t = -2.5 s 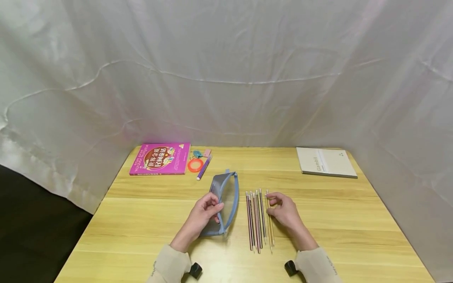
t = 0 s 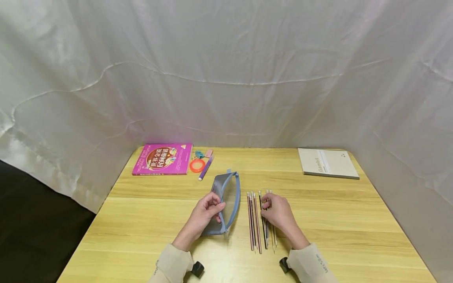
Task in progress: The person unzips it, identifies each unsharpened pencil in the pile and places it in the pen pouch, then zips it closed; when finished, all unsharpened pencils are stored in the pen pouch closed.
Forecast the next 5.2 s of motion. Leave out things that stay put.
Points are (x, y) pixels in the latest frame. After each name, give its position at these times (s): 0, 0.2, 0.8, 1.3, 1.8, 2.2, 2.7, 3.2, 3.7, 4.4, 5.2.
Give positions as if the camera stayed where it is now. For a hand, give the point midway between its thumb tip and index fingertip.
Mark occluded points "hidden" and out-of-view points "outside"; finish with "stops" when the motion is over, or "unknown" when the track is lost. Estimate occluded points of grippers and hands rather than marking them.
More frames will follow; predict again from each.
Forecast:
dark striped unsharpened pencil: (263, 220) (262, 220) (267, 220) (265, 217) (263, 209) (257, 203) (247, 197) (239, 199) (235, 200) (234, 202) hidden
right hand: (263, 207) (262, 207) (265, 208) (263, 205) (264, 197) (261, 191) (253, 189) (242, 194) (237, 197) (236, 198) (257, 205)

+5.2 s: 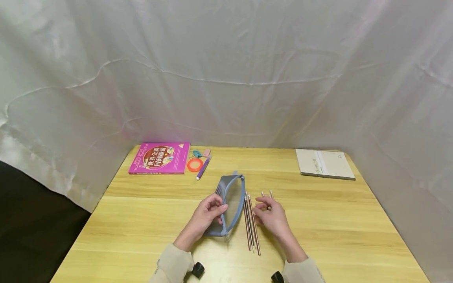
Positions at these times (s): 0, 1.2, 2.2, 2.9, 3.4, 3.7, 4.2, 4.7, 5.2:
red striped unsharpened pencil: (255, 225) (255, 226) (254, 212) (247, 208) (239, 208) (243, 205) (242, 204) (233, 206) (233, 206)
right hand: (255, 205) (258, 211) (258, 199) (252, 197) (245, 198) (250, 196) (249, 196) (238, 199) (238, 199)

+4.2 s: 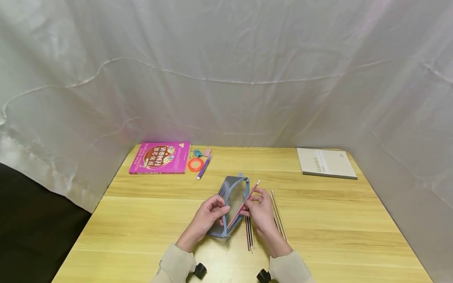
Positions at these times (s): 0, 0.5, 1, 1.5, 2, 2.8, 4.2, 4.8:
red striped unsharpened pencil: (243, 204) (235, 206) (235, 206) (232, 206) hidden hidden hidden hidden
right hand: (250, 195) (239, 199) (240, 199) (240, 199) (249, 197) (249, 209) (253, 208) (257, 207)

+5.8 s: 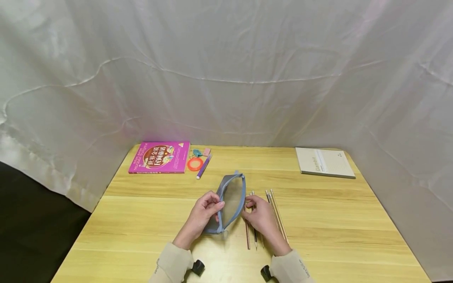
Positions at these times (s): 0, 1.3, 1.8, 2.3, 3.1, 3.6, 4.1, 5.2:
blue mesh pen pouch: (228, 204) (226, 202) (225, 201) (217, 197) (193, 194) (191, 195) (191, 195) (199, 198)
red striped unsharpened pencil: (246, 221) (249, 223) (251, 222) (208, 219) (208, 219) (210, 219) (215, 221) (227, 209)
left hand: (224, 203) (221, 202) (221, 201) (213, 197) (186, 195) (185, 196) (184, 195) (194, 198)
right hand: (244, 206) (249, 208) (252, 206) (249, 208) (219, 204) (215, 206) (216, 212) (231, 200)

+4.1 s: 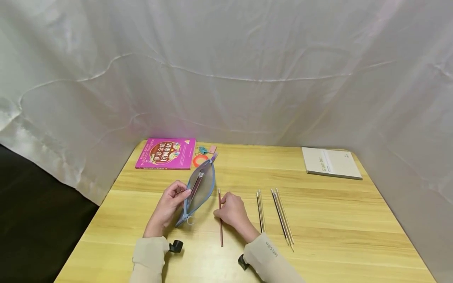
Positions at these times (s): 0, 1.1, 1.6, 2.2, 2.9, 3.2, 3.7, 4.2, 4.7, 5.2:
blue mesh pen pouch: (197, 192) (205, 195) (217, 200) (224, 203) (224, 203) (225, 204) (225, 205) (226, 207) stops
red striped unsharpened pencil: (221, 218) (233, 207) (240, 200) (240, 197) (232, 200) (231, 200) (231, 201) (231, 203) (229, 206) (228, 206)
left hand: (190, 191) (200, 195) (211, 199) (219, 202) (220, 202) (221, 202) (222, 204) stops
right hand: (221, 209) (237, 198) (245, 192) (247, 190) (236, 195) (233, 196) stops

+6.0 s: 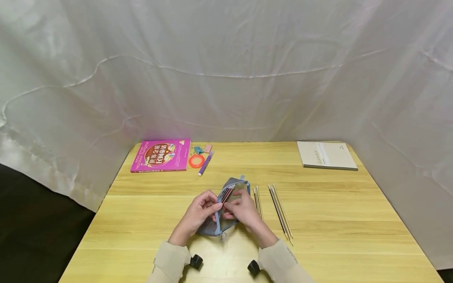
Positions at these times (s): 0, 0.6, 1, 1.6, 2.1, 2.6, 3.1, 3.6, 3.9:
left hand: (221, 205) (221, 204) (221, 204) (221, 205) (226, 211) (229, 218) (228, 233) (229, 229) (229, 229)
right hand: (230, 198) (230, 198) (248, 188) (249, 191) (245, 189) (245, 193) (250, 190) stops

